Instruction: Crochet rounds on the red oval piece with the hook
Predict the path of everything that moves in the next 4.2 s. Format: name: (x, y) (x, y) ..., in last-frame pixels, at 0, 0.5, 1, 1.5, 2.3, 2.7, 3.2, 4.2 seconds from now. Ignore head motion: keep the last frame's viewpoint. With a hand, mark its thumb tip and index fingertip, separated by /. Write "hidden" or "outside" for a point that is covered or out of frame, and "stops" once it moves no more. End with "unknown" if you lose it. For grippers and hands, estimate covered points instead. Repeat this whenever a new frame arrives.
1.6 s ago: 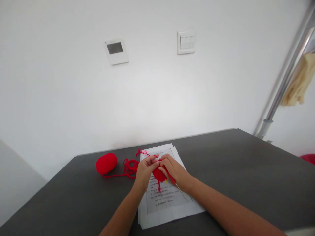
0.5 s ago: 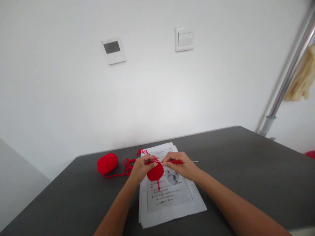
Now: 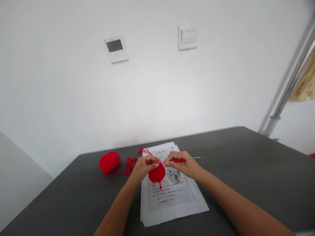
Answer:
red oval crochet piece: (157, 172) (156, 176) (157, 172) (160, 175) (153, 177) (150, 176) (146, 176) (144, 178)
red-handled crochet hook: (181, 160) (180, 169) (182, 162) (178, 168) (179, 170) (180, 172) stops
left hand: (160, 165)/(158, 163) (160, 168)/(159, 165) (161, 163)/(162, 158) (163, 163)/(159, 149) (159, 170)/(165, 156) (157, 168)/(161, 154) (153, 170)/(158, 158) (150, 172)/(158, 161)
right hand: (165, 164)/(166, 166) (164, 169)/(161, 170) (165, 161)/(163, 163) (164, 163)/(162, 165) (163, 169)/(163, 169) (163, 170)/(162, 169) (162, 171)/(160, 171) (162, 174)/(160, 174)

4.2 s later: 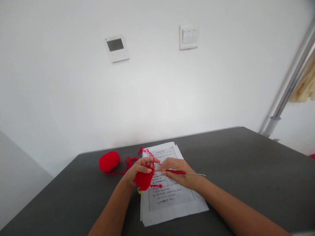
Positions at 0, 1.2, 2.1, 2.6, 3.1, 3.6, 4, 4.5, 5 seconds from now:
red oval crochet piece: (144, 178) (153, 176) (157, 174) (157, 174) (161, 174) (162, 173) (161, 173) (158, 169) (157, 177)
red-handled crochet hook: (181, 172) (181, 165) (182, 161) (181, 165) (178, 172) (176, 178) (176, 176) (179, 163) (180, 165)
left hand: (151, 172)/(158, 161) (158, 170)/(158, 163) (160, 164)/(160, 156) (161, 165)/(160, 157) (162, 164)/(160, 154) (163, 161)/(161, 154) (162, 162)/(160, 153) (158, 162)/(158, 153) (161, 169)/(162, 160)
right hand: (163, 173)/(160, 174) (164, 163)/(164, 166) (166, 161)/(165, 163) (166, 164)/(165, 168) (163, 168)/(163, 168) (163, 168)/(161, 168) (163, 167)/(162, 168) (165, 162)/(165, 165) (164, 167)/(163, 168)

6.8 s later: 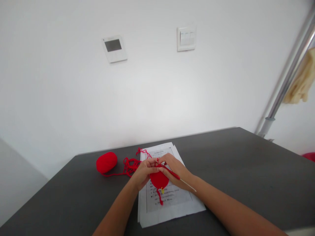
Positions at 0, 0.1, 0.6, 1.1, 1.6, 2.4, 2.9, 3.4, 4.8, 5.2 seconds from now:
red oval crochet piece: (159, 178) (157, 179) (153, 177) (146, 175) (145, 174) (152, 176) (156, 173) (156, 174) (161, 174) (161, 172)
red-handled crochet hook: (175, 175) (177, 172) (177, 171) (179, 168) (180, 168) (178, 171) (179, 167) (179, 163) (177, 174) (171, 178)
left hand: (163, 171)/(165, 163) (161, 172)/(164, 164) (160, 169)/(162, 159) (153, 167)/(156, 160) (152, 169)/(156, 161) (158, 169)/(157, 164) (159, 166)/(160, 160) (157, 166)/(157, 162) (161, 165)/(162, 158) (163, 162)/(163, 157)

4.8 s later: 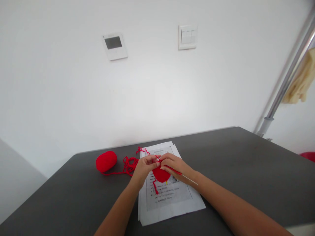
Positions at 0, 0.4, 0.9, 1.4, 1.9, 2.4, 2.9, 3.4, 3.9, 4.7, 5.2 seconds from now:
red oval crochet piece: (161, 173) (161, 171) (157, 169) (156, 170) (156, 171) (156, 172) (157, 179) (156, 174) (160, 173) (154, 178) (150, 175)
red-handled crochet hook: (177, 172) (171, 177) (174, 168) (178, 162) (178, 163) (178, 160) (178, 172) (179, 165) (175, 171) (177, 172) (177, 169)
left hand: (161, 164)/(162, 157) (163, 161)/(164, 156) (156, 161)/(158, 157) (156, 163)/(159, 161) (157, 164)/(159, 163) (157, 165)/(158, 165) (159, 171)/(160, 168) (161, 165)/(163, 156) (163, 163)/(160, 152) (160, 169)/(164, 162) (157, 166)/(160, 155)

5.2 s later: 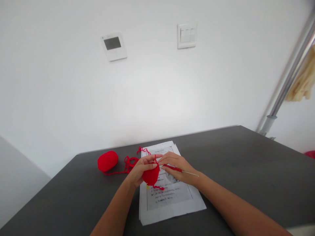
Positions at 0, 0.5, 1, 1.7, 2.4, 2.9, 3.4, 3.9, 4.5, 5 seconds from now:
red oval crochet piece: (151, 174) (145, 173) (144, 173) (149, 174) (154, 171) (154, 173) (155, 173) (159, 174) (161, 171) (158, 169)
red-handled crochet hook: (177, 169) (179, 165) (178, 165) (179, 161) (178, 164) (179, 160) (179, 163) (174, 171) (173, 174) (174, 168)
left hand: (158, 165)/(161, 155) (152, 164)/(156, 156) (152, 166)/(156, 159) (155, 166)/(154, 164) (158, 162)/(158, 157) (158, 164)/(158, 159) (158, 164)/(158, 159) (159, 165)/(161, 158) (161, 160)/(162, 154) (158, 161)/(158, 153)
right hand: (164, 168)/(159, 167) (163, 165)/(159, 165) (162, 165)/(159, 165) (163, 162)/(162, 163) (163, 163)/(160, 164) (164, 162)/(162, 164) (165, 164)/(162, 166) (163, 167)/(161, 170) (163, 166)/(158, 166) (163, 164)/(161, 166)

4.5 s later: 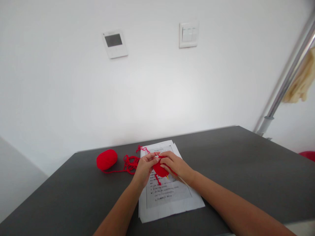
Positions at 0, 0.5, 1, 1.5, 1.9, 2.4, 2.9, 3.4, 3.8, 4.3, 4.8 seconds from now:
red oval crochet piece: (160, 169) (157, 167) (155, 168) (154, 172) (155, 174) (159, 162) (158, 171) (151, 169) (145, 168) (144, 169) (146, 171)
red-handled crochet hook: (173, 172) (174, 167) (177, 159) (178, 159) (176, 168) (177, 164) (177, 164) (176, 167) (177, 165) (177, 166) (178, 160)
left hand: (161, 159)/(162, 153) (158, 160)/(157, 152) (157, 160)/(157, 154) (158, 163)/(158, 158) (158, 165)/(159, 159) (159, 158)/(159, 152) (158, 167)/(163, 159) (158, 164)/(159, 157) (153, 165)/(155, 158) (151, 167)/(154, 163) (152, 171)/(153, 169)
right hand: (163, 165)/(158, 164) (162, 163)/(160, 165) (165, 160)/(163, 163) (163, 161)/(162, 162) (163, 168)/(157, 167) (164, 159)/(161, 160) (162, 162)/(160, 165) (163, 166)/(159, 166) stops

